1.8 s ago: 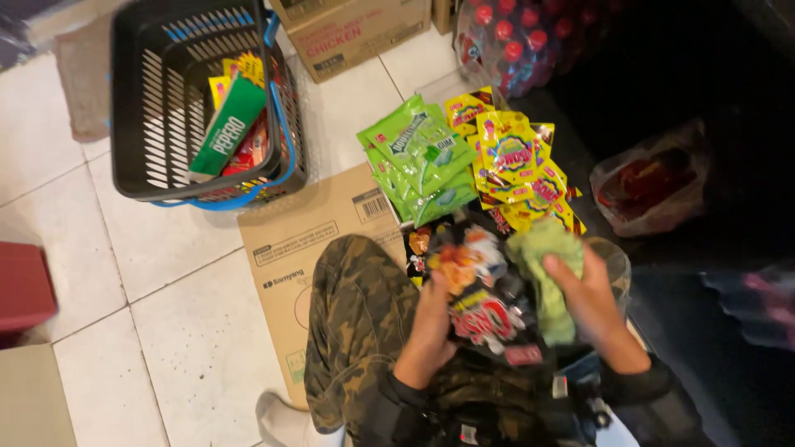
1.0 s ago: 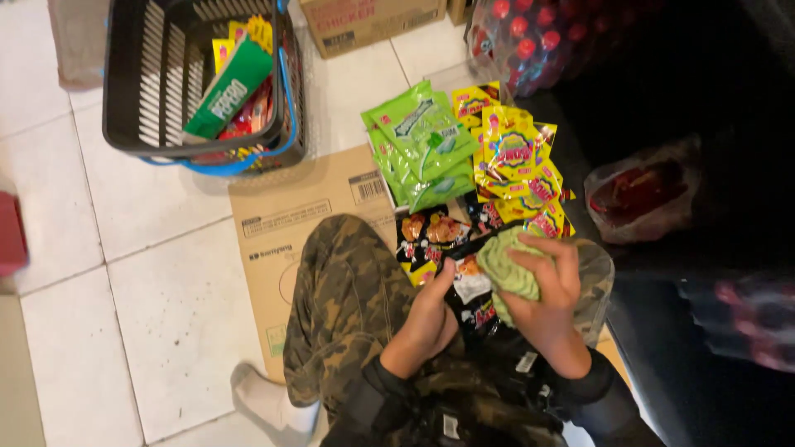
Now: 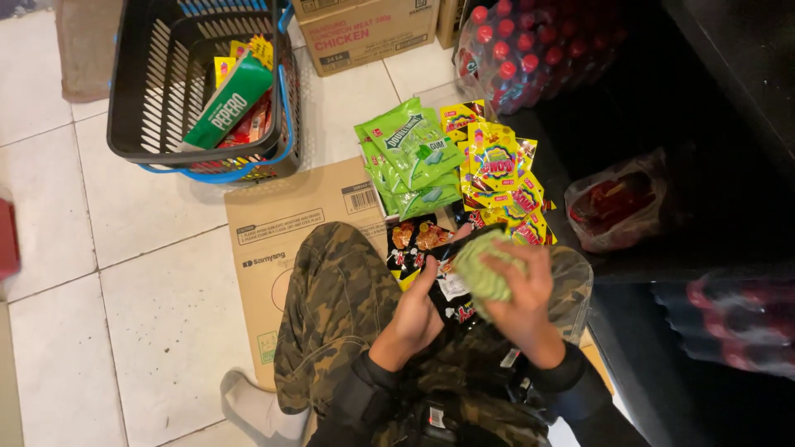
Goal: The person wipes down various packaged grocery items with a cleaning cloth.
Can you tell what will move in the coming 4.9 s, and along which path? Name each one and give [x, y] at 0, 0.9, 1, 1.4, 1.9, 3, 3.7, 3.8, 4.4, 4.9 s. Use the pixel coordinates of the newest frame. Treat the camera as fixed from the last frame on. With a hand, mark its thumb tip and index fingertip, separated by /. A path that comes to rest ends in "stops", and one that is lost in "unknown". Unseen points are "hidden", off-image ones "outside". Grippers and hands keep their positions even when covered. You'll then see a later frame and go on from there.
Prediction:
left hand: [434, 252]/[471, 228] [430, 253]/[466, 230] [430, 254]/[466, 230] [430, 255]/[465, 232] [428, 253]/[465, 229] [429, 257]/[467, 233] [426, 258]/[462, 234] [426, 258]/[461, 233] [425, 263]/[457, 241] [416, 255]/[452, 232]
right hand: [474, 282]/[486, 255] [478, 275]/[492, 249] [478, 275]/[492, 249] [478, 275]/[492, 250] [478, 274]/[492, 249] [478, 278]/[492, 252] [477, 277]/[489, 251] [477, 277]/[488, 250] [477, 282]/[487, 252] [493, 267]/[507, 246]

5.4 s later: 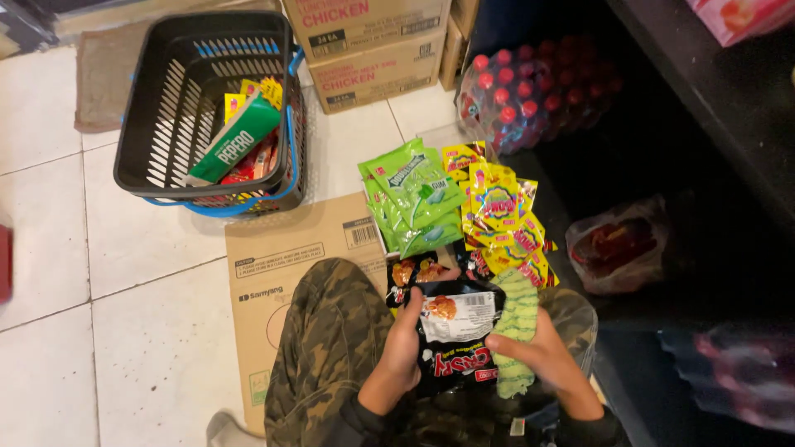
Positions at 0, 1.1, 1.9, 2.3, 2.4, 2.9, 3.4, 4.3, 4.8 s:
light green cleaning cloth: [514, 325] [468, 307] [538, 320] [541, 296] [545, 279] [556, 218] [489, 323] [555, 333] [468, 324]
black Crispy snack packet: [457, 335] [477, 257] [524, 273] [537, 219] [535, 200] [484, 194] stops
black Crispy snack packet: [435, 268] hidden hidden hidden hidden hidden [454, 296] [460, 327] [434, 317]
left hand: [420, 286]/[456, 276] [431, 286]/[462, 281] [473, 305]/[473, 295] [480, 258]/[459, 263] [482, 246]/[461, 242] [483, 231]/[477, 213] [439, 300]/[420, 289] [435, 315]/[450, 310] [420, 309]/[458, 300]
right hand: [491, 340]/[490, 307] [469, 329]/[469, 290] [509, 313]/[512, 292] [519, 285]/[522, 269] [522, 269]/[527, 259] [546, 209]/[560, 201] [486, 314]/[487, 297] [527, 334]/[558, 305] [460, 335]/[473, 301]

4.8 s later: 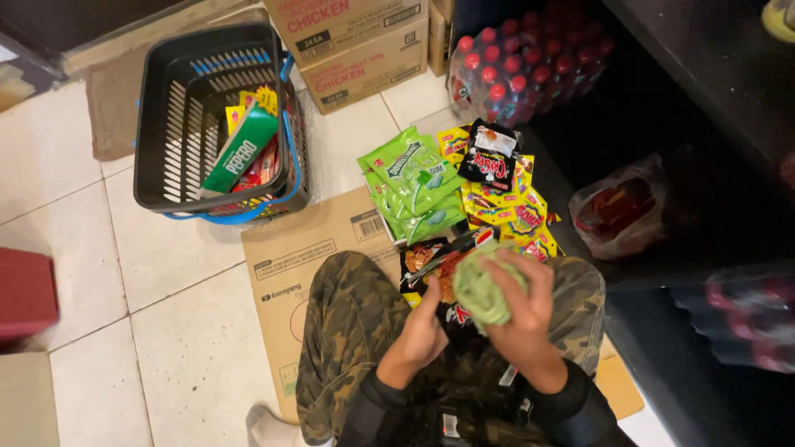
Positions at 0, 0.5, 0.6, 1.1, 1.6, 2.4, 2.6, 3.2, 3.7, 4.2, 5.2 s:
light green cleaning cloth: [484, 284] [503, 282] [526, 266] [512, 273] [500, 263] [485, 297] [461, 312] [464, 322] [546, 276] [476, 305] [479, 282]
black Crispy snack packet: [450, 279] [458, 288] [479, 288] [465, 296] [460, 293] [449, 272] [456, 264] [458, 261] [481, 301] [459, 274] [463, 311]
left hand: [436, 277]/[472, 266] [443, 281]/[475, 268] [464, 295]/[480, 270] [448, 290]/[474, 279] [440, 280]/[477, 270] [422, 271]/[471, 264] [429, 274]/[482, 280] [434, 270]/[483, 281] [455, 279]/[457, 258] [434, 262]/[471, 250] [447, 276]/[472, 266]
right hand: [477, 296]/[487, 261] [501, 286]/[506, 259] [516, 274]/[521, 246] [499, 280]/[503, 254] [491, 272]/[500, 241] [477, 312]/[481, 276] [458, 328]/[456, 293] [461, 339]/[454, 304] [531, 288]/[530, 272] [472, 324]/[471, 284] [475, 292]/[474, 258]

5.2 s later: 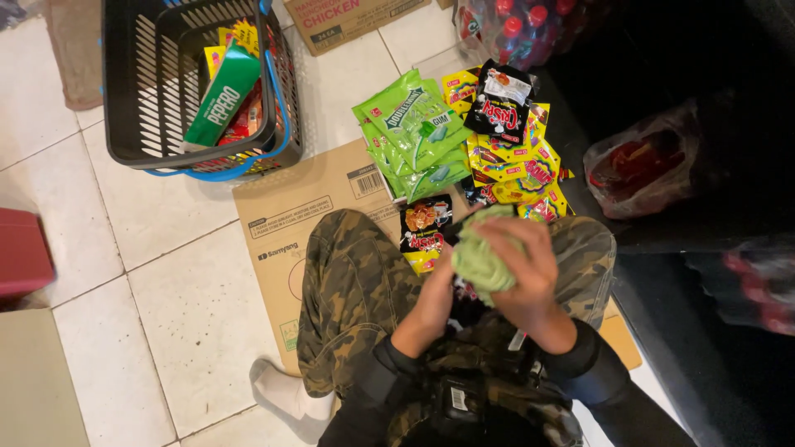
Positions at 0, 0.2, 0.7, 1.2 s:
light green cleaning cloth: [483, 252] [481, 250] [484, 244] [462, 284]
black Crispy snack packet: [465, 279] [465, 283] [460, 265] [462, 235]
left hand: [447, 244]/[474, 232] [450, 247]/[472, 230] [440, 245]/[469, 241] [427, 240]/[456, 231]
right hand: [479, 262]/[478, 226] [479, 261]/[480, 223] [484, 256]/[486, 219] [455, 292]/[457, 259]

